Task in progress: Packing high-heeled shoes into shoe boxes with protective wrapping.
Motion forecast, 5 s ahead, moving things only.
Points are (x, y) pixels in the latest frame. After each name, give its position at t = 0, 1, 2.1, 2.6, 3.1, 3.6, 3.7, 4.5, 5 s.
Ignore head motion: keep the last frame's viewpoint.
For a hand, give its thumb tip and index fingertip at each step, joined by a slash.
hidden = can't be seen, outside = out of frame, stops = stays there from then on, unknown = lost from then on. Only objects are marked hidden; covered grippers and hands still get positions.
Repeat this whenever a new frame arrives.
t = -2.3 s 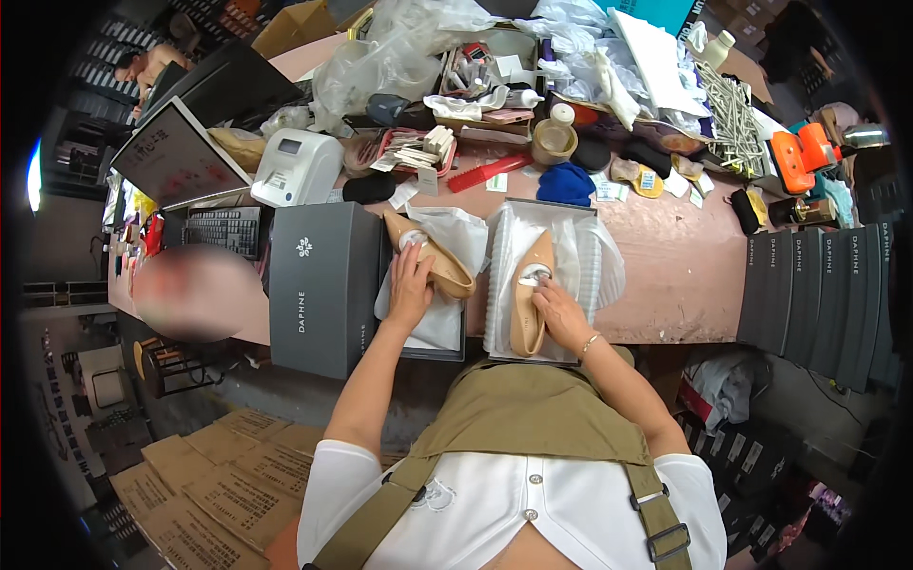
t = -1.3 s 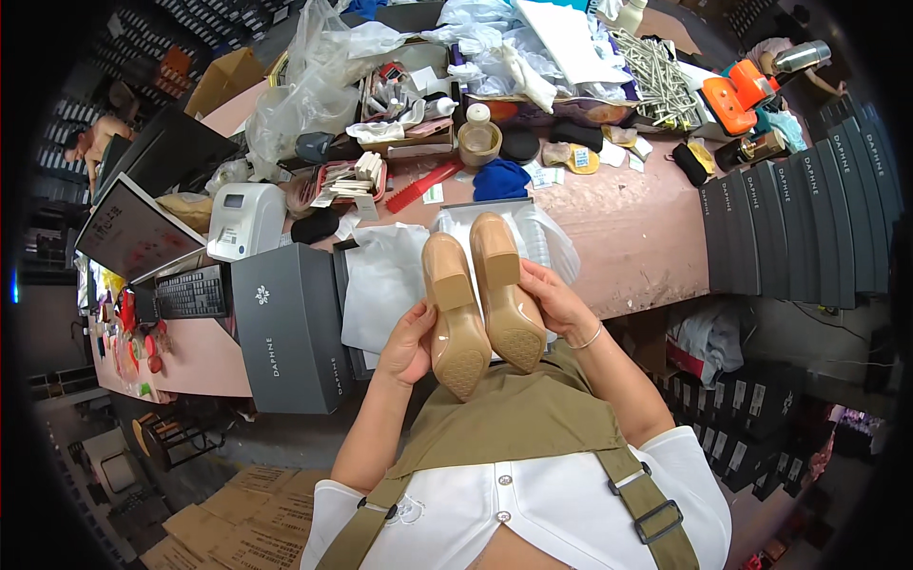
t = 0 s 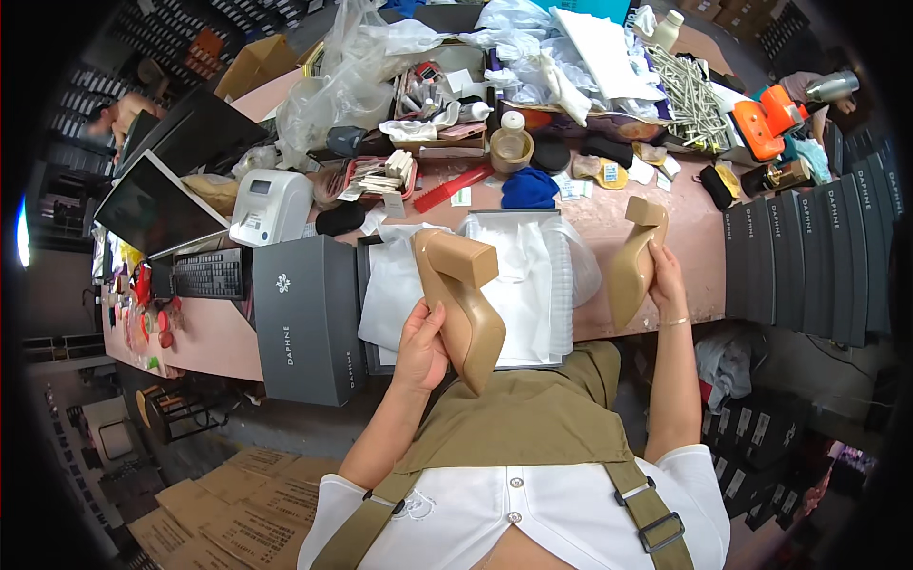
beige high-heeled shoe: (461, 306) (592, 280) (621, 317) (519, 300) (582, 298) (611, 340) (622, 324) (612, 306) (644, 319)
white fabric shoe bag: (514, 285) (515, 296) (559, 235) (572, 237) (570, 237) (605, 203) (593, 206) (610, 284) (646, 312)
left hand: (441, 301)/(448, 294) (528, 253)/(516, 249) (518, 286)/(522, 271) (518, 294)/(518, 276) (524, 266)/(530, 263) (546, 276)/(571, 242) (524, 264)/(545, 226) (568, 336)/(581, 324) (611, 385)/(635, 382)
right hand: (647, 243)/(640, 242) (599, 353)/(607, 318) (633, 364)/(612, 339) (549, 398)/(589, 341) (580, 376)/(596, 334) (639, 394)/(629, 352) (635, 383)/(629, 347) (624, 341)/(615, 316) (660, 342)/(651, 318)

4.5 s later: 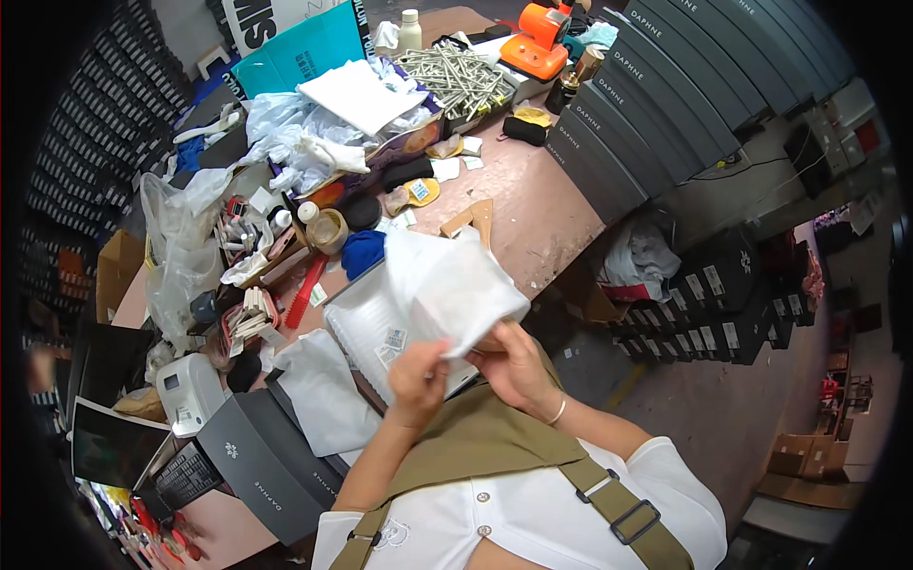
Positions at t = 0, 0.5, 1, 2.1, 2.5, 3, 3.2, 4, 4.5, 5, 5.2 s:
beige high-heeled shoe: (464, 306) (510, 294) (543, 224) (535, 234) stops
beige high-heeled shoe: (478, 222) (478, 222) (481, 235) (384, 404) (392, 417) (353, 379) (351, 398) (364, 406) (354, 359) (359, 362) (361, 371)
white fabric shoe bag: (451, 289) (506, 287) (542, 215) (530, 227) stops
white fabric shoe bag: (325, 392) (325, 392) (325, 392) (325, 392) (325, 392) (310, 380) (321, 392) (324, 384) (350, 350) (370, 347) (368, 358)
left hand: (444, 356)/(444, 341) (516, 365)/(531, 350) (486, 253)/(462, 235) (378, 403)/(394, 391) (352, 366)/(358, 360) (303, 390)/(296, 379) (322, 435)/(309, 425) (363, 418)/(351, 398) (401, 419)/(398, 398) (430, 413)/(426, 397) (423, 430)/(405, 409)
right hand: (496, 325)/(479, 309) (539, 298)/(519, 285) (531, 266)/(526, 246) (412, 330)/(394, 292) (478, 390)/(428, 371) (429, 376)/(409, 360) (387, 387)/(381, 380) (407, 385)/(392, 378) (395, 367)/(381, 348) (397, 350)/(377, 338) (383, 387)/(364, 358)

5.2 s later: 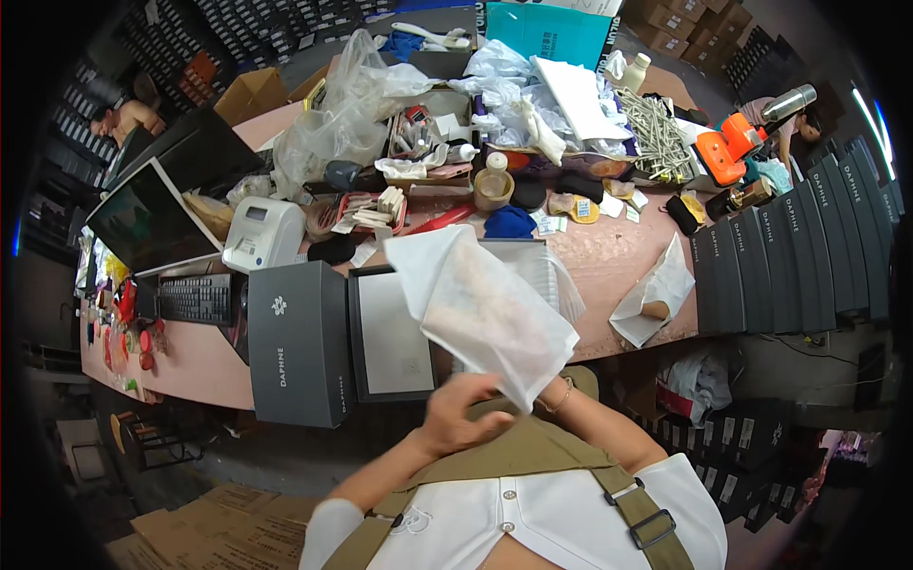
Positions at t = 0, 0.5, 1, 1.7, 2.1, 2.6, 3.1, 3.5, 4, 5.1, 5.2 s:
beige high-heeled shoe: (655, 302) (655, 302) (655, 302) (657, 297) (634, 300) (493, 349) (509, 298) (515, 301) (517, 302) hidden hidden
beige high-heeled shoe: (489, 316) (457, 293) (481, 323) (486, 319) hidden hidden hidden hidden hidden hidden hidden
white fabric shoe bag: (653, 295) (653, 295) (653, 295) (660, 289) (634, 297) (493, 349) (505, 298) (511, 301) (513, 302) hidden hidden
white fabric shoe bag: (482, 311) (457, 280) (476, 323) (484, 320) hidden hidden hidden hidden hidden hidden hidden
gray DAPHNE box lid: (394, 333) (394, 333) (394, 333) (394, 333) (394, 333) (394, 333) (394, 333) (394, 333) (394, 333) (471, 300) (534, 290)
white ribbed foam sheet: (553, 285) (553, 285) (553, 285) (553, 285) (553, 285) (553, 285) (564, 293) (578, 297) (575, 304) (513, 304) (470, 286)
left hand: (497, 400)/(492, 373) (473, 350)/(444, 319) (454, 366)/(455, 366) (515, 336)/(505, 308) (553, 281)/(572, 298) (439, 348)/(449, 292) (522, 306)/(484, 280) (514, 296)/(480, 276) (439, 324)/(444, 311) (452, 360)/(459, 356) (488, 339)/(496, 333)
right hand: (481, 344)/(479, 309) (518, 336)/(526, 299) (491, 354)/(496, 329) (649, 302)/(646, 289) (661, 293)/(654, 261) (555, 371)/(542, 332) (562, 318)/(571, 309) (588, 285)/(577, 293) (598, 341)/(591, 333) (513, 324)/(514, 301) (568, 296)/(550, 293)

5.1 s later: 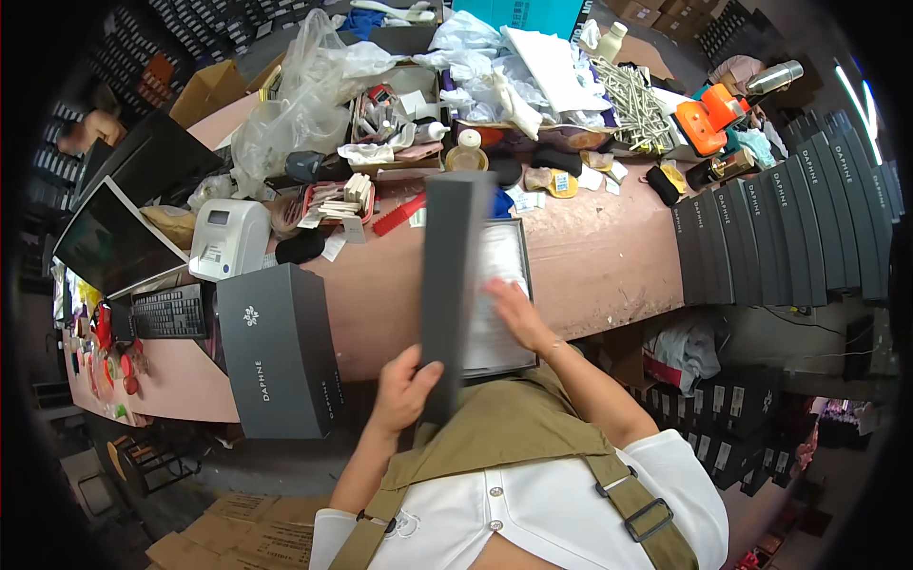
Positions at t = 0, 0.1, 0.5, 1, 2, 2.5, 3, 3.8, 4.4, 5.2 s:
gray shoe box base: (492, 299) (492, 299) (469, 298) (552, 220) hidden hidden hidden hidden hidden hidden
gray DAPHNE box lid: (454, 292) (517, 276) (473, 291) (562, 215) hidden hidden hidden hidden hidden hidden
white ribbed foam sheet: (498, 292) (451, 276) hidden hidden hidden hidden hidden hidden hidden hidden
gray DAPHNE box lid: (262, 353) (262, 353) (262, 353) (262, 353) (262, 345) (484, 310) (434, 319) (370, 337) stops
gray shoe box base: (307, 345) (307, 345) (307, 345) (307, 345) (305, 337) (486, 319) (484, 302) stops
white ribbed foam sheet: hidden hidden hidden hidden hidden hidden (483, 291) (472, 291) (410, 309) (419, 303)
white fabric shoe bag: hidden hidden hidden hidden hidden hidden hidden hidden (510, 337) (467, 295)
beige high-heeled shoe: hidden hidden hidden hidden hidden hidden hidden hidden (510, 336) (467, 295)
left hand: (439, 358)/(446, 352) (474, 331)/(481, 324) (436, 315)/(427, 300) (489, 261)/(514, 245) (255, 357)/(234, 353) (452, 329)/(449, 324) (388, 328)/(373, 291) (506, 335)/(490, 305) (420, 301)/(409, 285) (421, 315)/(429, 298)
right hand: (497, 311)/(496, 285) (554, 279)/(534, 275) (502, 286)/(509, 291) (612, 335)/(639, 261) (738, 291)/(732, 281) (513, 313)/(521, 307) (474, 382)/(468, 348) (435, 396)/(419, 376) (532, 343)/(510, 337) (492, 309)/(504, 261)

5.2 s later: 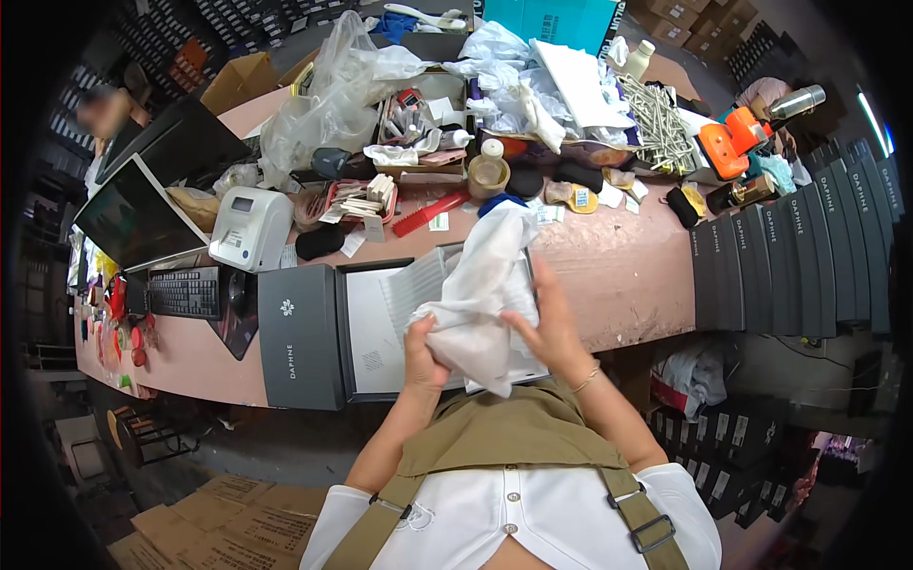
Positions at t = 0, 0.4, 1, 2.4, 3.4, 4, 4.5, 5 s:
white fabric shoe bag: (478, 299) (445, 338) (363, 304) (378, 305) stops
beige high-heeled shoe: (478, 299) (467, 284) (521, 267) (487, 324) (479, 355) (477, 360) (485, 360) (450, 356)
crumpled white tissue wad: hidden hidden hidden (483, 300) (470, 318) (464, 324) (451, 328) (437, 331)
left hand: (431, 315)/(440, 299) (401, 316)/(426, 308) (325, 318)/(336, 314) (454, 288)/(497, 301) (441, 323)/(470, 316) (444, 329)/(474, 320) (451, 330)/(478, 320) (418, 327)/(446, 319)
right hand: (501, 315)/(517, 268) (468, 387)/(453, 357) (556, 295)/(574, 265) (639, 144)/(640, 126) (473, 339)/(471, 314) (469, 349)/(472, 321) (471, 328)/(472, 322) (468, 341)/(457, 323)

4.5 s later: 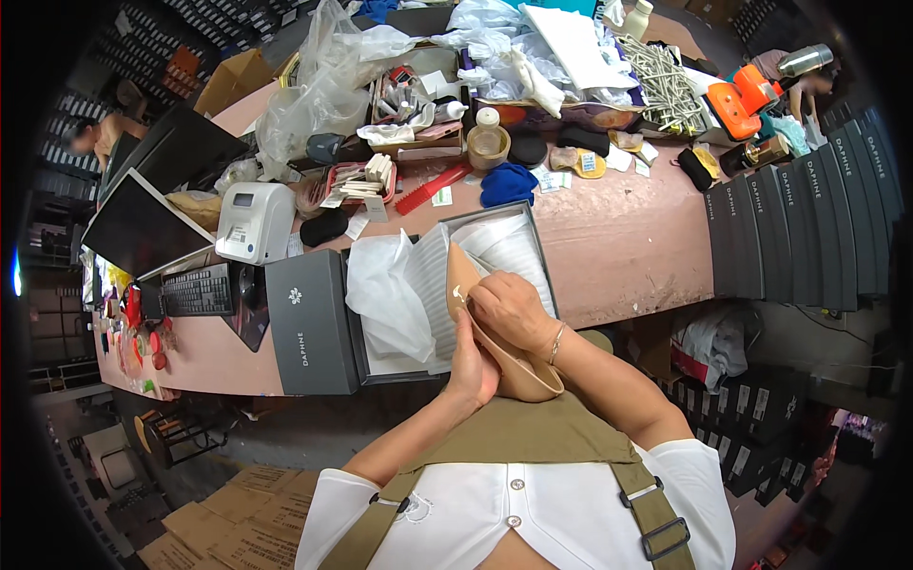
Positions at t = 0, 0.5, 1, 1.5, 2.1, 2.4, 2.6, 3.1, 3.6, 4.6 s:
beige high-heeled shoe: (494, 338) (460, 335) (466, 344) (464, 338) (462, 348) (469, 344) (482, 343) (483, 348) (473, 339) (447, 337)
white molded toe insert: hidden hidden (478, 274) (478, 274) (478, 274) (478, 274) (478, 274) (478, 274) (469, 270) (429, 313)
crumpled white tissue wad: (457, 306) (444, 311) hidden hidden hidden hidden hidden hidden hidden (474, 266)
left hand: (456, 309)/(485, 297) (425, 307)/(453, 297) (426, 312)/(462, 307) (423, 315)/(456, 305) (411, 272)/(434, 283) (422, 265)/(446, 277) (436, 254)/(461, 262) (427, 267)/(451, 272) (423, 308)/(461, 299) (413, 307)/(450, 306)
right hand: (477, 306)/(478, 299) (476, 319)/(464, 301) (453, 320)/(448, 316) (438, 350)/(437, 323) (416, 336)/(427, 314) (474, 356)/(460, 336) (453, 310)/(452, 288) (448, 315)/(442, 291) (478, 275)/(482, 270) (487, 269)/(479, 259)

